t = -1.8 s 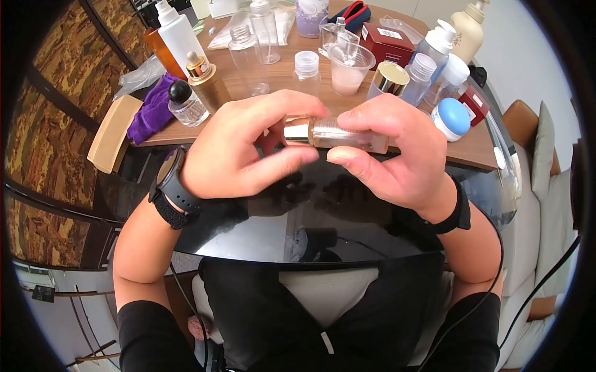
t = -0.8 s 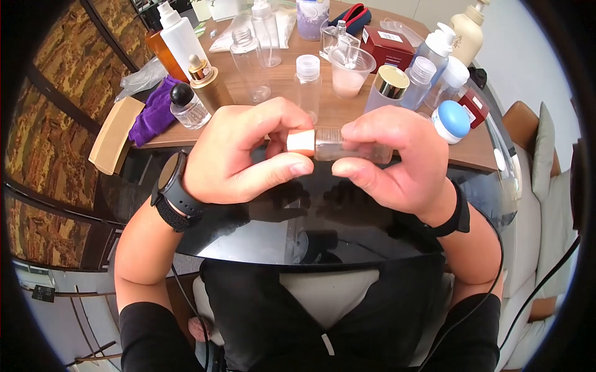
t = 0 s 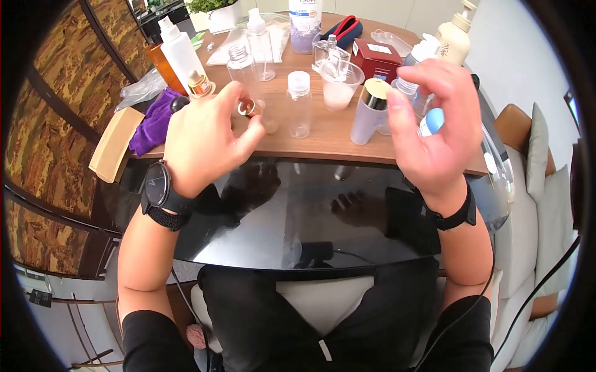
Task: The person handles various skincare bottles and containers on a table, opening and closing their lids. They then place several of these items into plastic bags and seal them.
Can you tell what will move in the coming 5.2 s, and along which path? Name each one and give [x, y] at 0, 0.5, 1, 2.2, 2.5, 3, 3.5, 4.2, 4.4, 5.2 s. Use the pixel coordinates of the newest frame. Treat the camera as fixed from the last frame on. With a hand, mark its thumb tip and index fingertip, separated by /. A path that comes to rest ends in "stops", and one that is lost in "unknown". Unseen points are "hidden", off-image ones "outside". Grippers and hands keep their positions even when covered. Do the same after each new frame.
small clear bottle with gold cap: [259, 115] [254, 120] [258, 116] [259, 102] stops
frosted lavender bottle with gold cap: [370, 113] [366, 116] [360, 132] [295, 140] [297, 139] [295, 141] [295, 138] [284, 123] [286, 123] [292, 138]
left hand: [254, 118]/[241, 108] [259, 107]/[240, 106] [258, 109]/[243, 95] [293, 166]/[288, 113] [297, 165]/[293, 112] [285, 170]/[268, 110] [278, 163]/[268, 114] [283, 149]/[280, 97] [286, 150]/[283, 97] [286, 166]/[289, 113]
right hand: [390, 95]/[404, 76] [363, 113]/[364, 85] [354, 126]/[357, 89] [338, 163]/[343, 93] [341, 157]/[349, 84] [362, 154]/[360, 129] [361, 150]/[357, 118] [339, 164]/[360, 161] [351, 150]/[368, 127] [349, 150]/[357, 105]

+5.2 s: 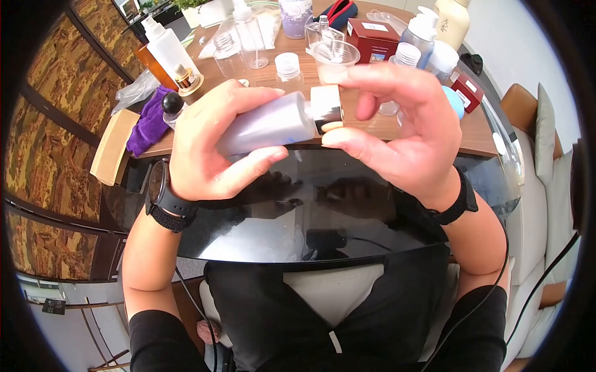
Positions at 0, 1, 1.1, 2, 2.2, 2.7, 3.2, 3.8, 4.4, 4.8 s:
frosted lavender bottle with gold cap: [279, 123] [277, 123] [277, 123] [359, 85] [352, 93] [352, 72] stops
small clear plastic bottle with white cap: [290, 75] [290, 75] [290, 75] [290, 75] [290, 75] [279, 84] [317, 129] [303, 126] [300, 128] [307, 121]
left hand: [277, 154]/[275, 97] [275, 154]/[274, 97] [276, 155]/[274, 97] [290, 141]/[295, 73] [292, 134]/[299, 67] [277, 120]/[284, 66] [287, 195]/[297, 112] [250, 132]/[251, 114] [259, 141]/[249, 133] [252, 138]/[247, 121]
right hand: [342, 131]/[346, 79] [350, 120]/[356, 56] [339, 130]/[343, 54] [362, 74]/[367, 54] [352, 80]/[358, 60] [356, 85]/[371, 50] [318, 168]/[331, 99] [323, 146]/[328, 121] [332, 136]/[332, 131] [337, 132]/[338, 137]

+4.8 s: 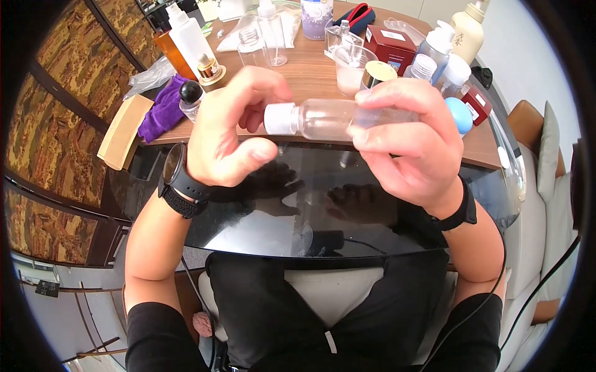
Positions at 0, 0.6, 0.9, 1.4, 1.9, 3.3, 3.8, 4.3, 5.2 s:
small clear plastic bottle with white cap: [332, 120] [331, 121] [339, 118] [340, 124] [343, 121] [301, 75] stops
tall clear plastic bottle: [418, 75] [418, 75] [418, 75] [418, 75] [418, 75] [417, 83] [392, 120] [305, 127] [298, 122]
translucent screw cap: [424, 65] [424, 65] [424, 65] [424, 65] [424, 65] [436, 56] [478, 121] [377, 119] [394, 110]
left hand: [280, 131]/[273, 115] [272, 113]/[263, 130] [288, 130]/[284, 95] [283, 133]/[286, 86] [293, 131]/[290, 99] [300, 94]/[294, 64] [326, 163]/[307, 74] [309, 156]/[304, 94] [301, 153]/[292, 91]
right hand: [358, 133]/[363, 137] [357, 136]/[359, 135] [349, 145]/[368, 106] [345, 154]/[364, 111] [344, 149]/[366, 108] [431, 58]/[437, 43] [473, 158]/[506, 100] [367, 143]/[383, 102] [384, 128]/[402, 92]

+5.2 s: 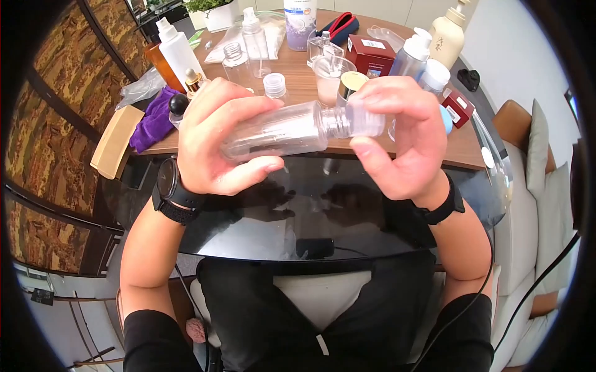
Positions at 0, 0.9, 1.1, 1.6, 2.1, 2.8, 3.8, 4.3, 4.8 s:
tall clear plastic bottle: [277, 133] [274, 126] [274, 128] [276, 131] [283, 140] [441, 62] [378, 90] stops
translucent screw cap: [365, 119] [340, 114] [337, 118] [337, 124] [344, 135] [494, 71] [385, 71] stops
white cream jar: [443, 127] [443, 127] [443, 127] [443, 127] [443, 127] [443, 127] [430, 128] [458, 88] [325, 161]
blue jar lid: [446, 119] [446, 119] [446, 119] [446, 119] [446, 119] [446, 119] [438, 120] [482, 84] [370, 157]
left hand: [279, 162]/[270, 105] [275, 152]/[265, 95] [276, 152]/[268, 97] [278, 156]/[272, 103] [285, 164]/[280, 109] [275, 148]/[264, 87] [273, 142]/[279, 114] [285, 151]/[293, 122] [348, 196]/[336, 111]
right hand: [354, 137]/[367, 103] [364, 142]/[372, 92] [360, 130]/[367, 80] [382, 118]/[381, 69] [341, 146]/[348, 113] [482, 71]/[515, 67] [440, 114]/[457, 109] [469, 95]/[457, 58] [367, 195]/[360, 112]

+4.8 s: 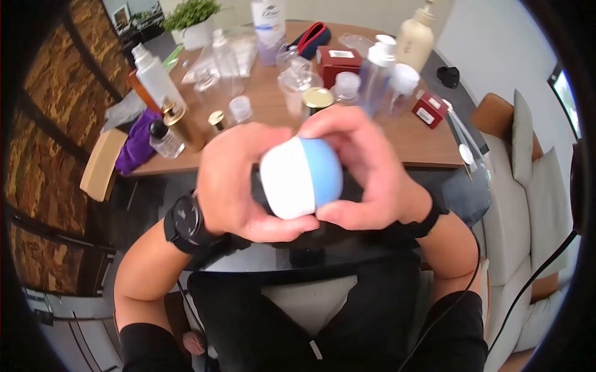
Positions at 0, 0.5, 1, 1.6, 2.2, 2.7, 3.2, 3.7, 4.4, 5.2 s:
white cream jar: [286, 179] [281, 160] [260, 144] [238, 138] [269, 145] [268, 156] [305, 167] [290, 159] [410, 109] [395, 139]
blue jar lid: [323, 173] [325, 163] [292, 220] [285, 223] [317, 147] [313, 160] [341, 156] [327, 150] [423, 95] [402, 130]
left hand: [310, 209]/[287, 133] [280, 180]/[291, 129] [252, 119]/[277, 106] [210, 116]/[250, 93] [280, 167]/[278, 99] [287, 171]/[285, 112] [301, 192]/[322, 163] [302, 182]/[303, 148] [303, 209]/[291, 205] [305, 209]/[294, 204]
right hand: [323, 208]/[310, 132] [303, 216]/[312, 102] [299, 186]/[300, 141] [305, 243]/[283, 224] [308, 170]/[323, 110] [300, 184]/[316, 123] [365, 159]/[333, 153] [317, 211]/[336, 107] [411, 93]/[424, 80] [401, 85]/[406, 62]

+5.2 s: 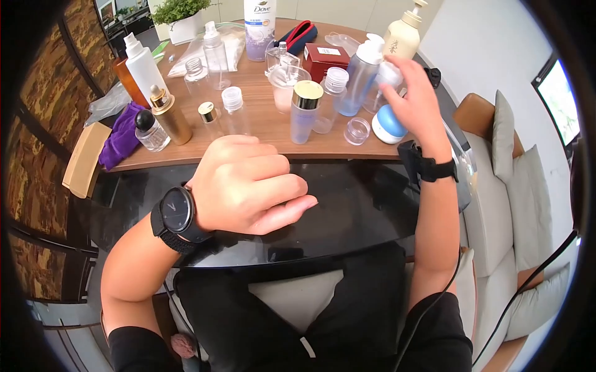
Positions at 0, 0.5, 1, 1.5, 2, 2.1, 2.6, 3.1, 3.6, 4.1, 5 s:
wide clear plastic bottle: [378, 96] [399, 81] [289, 150] [285, 148] [271, 132] [271, 133] [281, 137] [271, 130] [278, 140] [278, 141] [385, 89]
wide white pump cap: [389, 75] [452, 91] [345, 135] [344, 135] [353, 122] [350, 120] [340, 127] [333, 113] [339, 124] [339, 126] [401, 71]
left hand: [299, 197]/[289, 192] [299, 181]/[302, 151] [289, 174]/[292, 121] [284, 172]/[289, 113] [274, 160]/[275, 96] [274, 160]/[277, 97] [276, 157]/[294, 114] [277, 154]/[276, 96] [281, 162]/[284, 106] [288, 171]/[292, 110] [287, 168]/[305, 129]
right hand: [388, 81]/[394, 61] [446, 92]/[465, 62] [337, 158]/[335, 101] [336, 169]/[336, 90] [338, 155]/[348, 97] [338, 152]/[345, 97] [329, 161]/[338, 87] [408, 137]/[366, 142] [374, 146]/[379, 73] [342, 161]/[354, 92] [393, 77]/[400, 56]

